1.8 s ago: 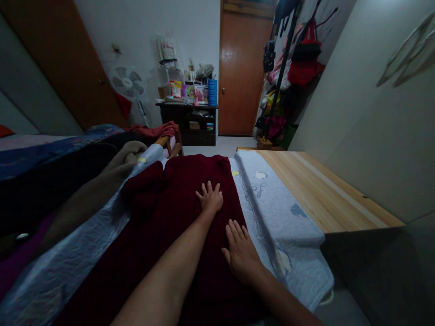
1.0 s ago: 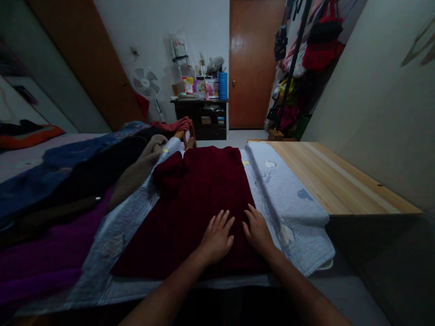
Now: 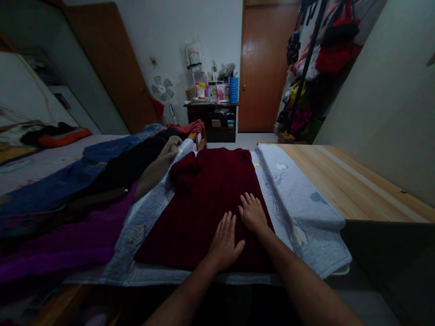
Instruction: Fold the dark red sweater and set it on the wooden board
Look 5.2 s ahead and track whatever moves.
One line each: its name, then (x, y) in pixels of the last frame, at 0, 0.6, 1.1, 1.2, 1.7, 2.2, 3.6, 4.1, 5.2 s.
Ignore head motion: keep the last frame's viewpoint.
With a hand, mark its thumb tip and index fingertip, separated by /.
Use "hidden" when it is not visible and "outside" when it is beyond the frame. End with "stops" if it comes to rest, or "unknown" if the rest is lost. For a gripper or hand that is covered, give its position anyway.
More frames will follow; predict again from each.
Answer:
left hand: (241, 241)/(237, 216) (237, 241)/(237, 218) (236, 240)/(239, 219) (236, 240)/(239, 219) (234, 237)/(237, 218) (229, 234)/(237, 224) (234, 243)/(238, 241) (234, 241)/(238, 242) (212, 232)/(219, 228)
right hand: (240, 206)/(241, 195) (248, 236)/(245, 219) (248, 216)/(243, 206) (246, 217)/(241, 207) (244, 231)/(241, 215) (248, 242)/(244, 227) (244, 203)/(246, 192) (255, 240)/(254, 221) (235, 229)/(236, 212)

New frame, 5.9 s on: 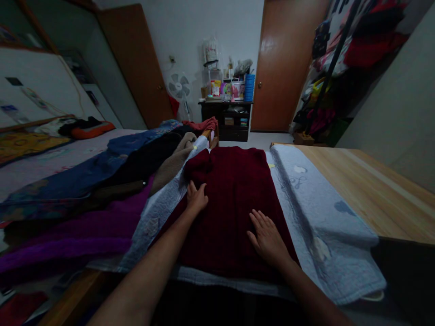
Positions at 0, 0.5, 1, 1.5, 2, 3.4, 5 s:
dark red sweater: (228, 211) (230, 211) (228, 213) (225, 210) (227, 209) (239, 208) (251, 207)
left hand: (205, 196)/(205, 185) (217, 204)/(225, 200) (205, 191)/(199, 181) (213, 190)/(211, 186) (234, 203)/(239, 190) (211, 213)/(214, 198) (232, 208)/(236, 199)
right hand: (249, 232)/(249, 215) (249, 232)/(249, 215) (233, 191)/(230, 191) (234, 178)/(233, 179) (239, 179)/(236, 172) (265, 162)/(267, 158) unknown

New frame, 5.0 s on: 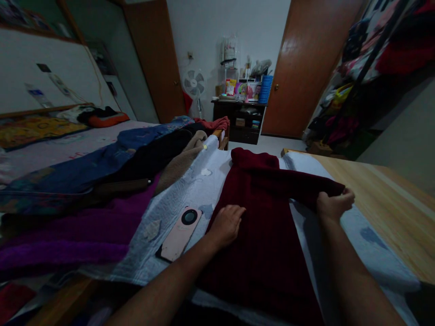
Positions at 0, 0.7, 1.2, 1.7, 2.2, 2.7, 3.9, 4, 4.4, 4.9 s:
dark red sweater: (262, 222) (256, 222) (256, 221) (256, 222) (255, 214) (257, 203) (255, 199) stops
left hand: (240, 219)/(245, 209) (239, 219)/(238, 205) (239, 233)/(244, 218) (240, 222)/(242, 207) (239, 178)/(239, 169) (238, 173)/(239, 165) (241, 167)/(239, 161) (237, 166)/(232, 160) (237, 167)/(233, 165) (232, 164)/(232, 162)

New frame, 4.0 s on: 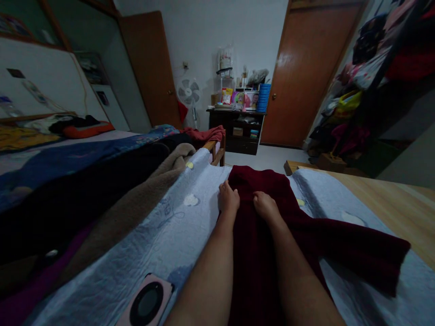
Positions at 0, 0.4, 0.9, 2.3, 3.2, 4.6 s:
dark red sweater: (260, 246) (258, 242) (256, 241) (259, 243) (261, 257) (255, 251)
left hand: (235, 192)/(228, 183) (234, 192)/(229, 189) (228, 189)/(227, 185) (241, 196)/(240, 186) (242, 194)/(243, 185) (247, 183)/(244, 175)
right hand: (257, 195)/(252, 191) (235, 174)/(244, 169) (244, 173)/(244, 168) (243, 182)/(243, 176) (250, 211)/(251, 198) (251, 211)/(252, 199)

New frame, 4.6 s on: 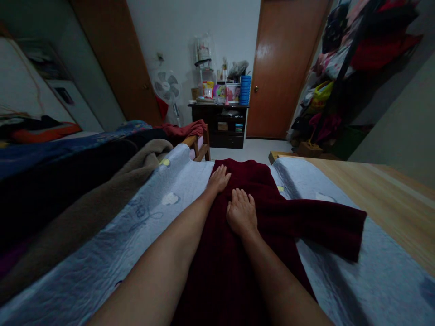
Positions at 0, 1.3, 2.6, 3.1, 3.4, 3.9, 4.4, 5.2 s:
dark red sweater: (238, 241) (241, 290) (249, 309) (248, 308) (249, 309) (250, 312) (250, 307) outside
left hand: (229, 175)/(226, 168) (221, 276)/(221, 245) outside/(229, 309) outside/(232, 313) outside/(232, 315) outside/(230, 315) outside/(228, 301) outside
right hand: (231, 202)/(233, 190) (225, 241)/(222, 218) outside/(232, 285) outside/(282, 289) outside/(259, 296) outside/(285, 295) outside/(262, 293) outside

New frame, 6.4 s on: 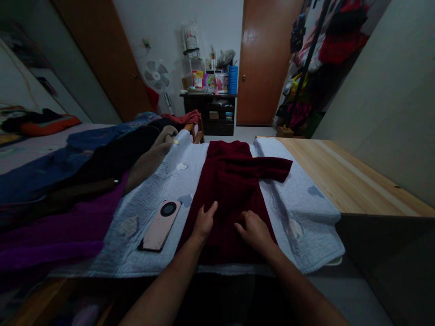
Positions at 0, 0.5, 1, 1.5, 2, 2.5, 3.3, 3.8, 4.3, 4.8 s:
left hand: (216, 201)/(209, 201) (209, 198)/(210, 193) (218, 212)/(216, 205) (230, 238)/(242, 227) (225, 243)/(241, 231) (228, 245)/(241, 235) (216, 238)/(224, 223) (216, 240)/(223, 227) (224, 234)/(228, 226) (224, 218)/(225, 202)
right hand: (238, 223)/(241, 222) (238, 229)/(233, 218) (232, 240)/(229, 228) (262, 205)/(265, 203) (262, 208)/(258, 201) (241, 196)/(245, 185) (228, 231)/(224, 214) (237, 246)/(228, 218) (254, 210)/(252, 202) (259, 207)/(258, 201)

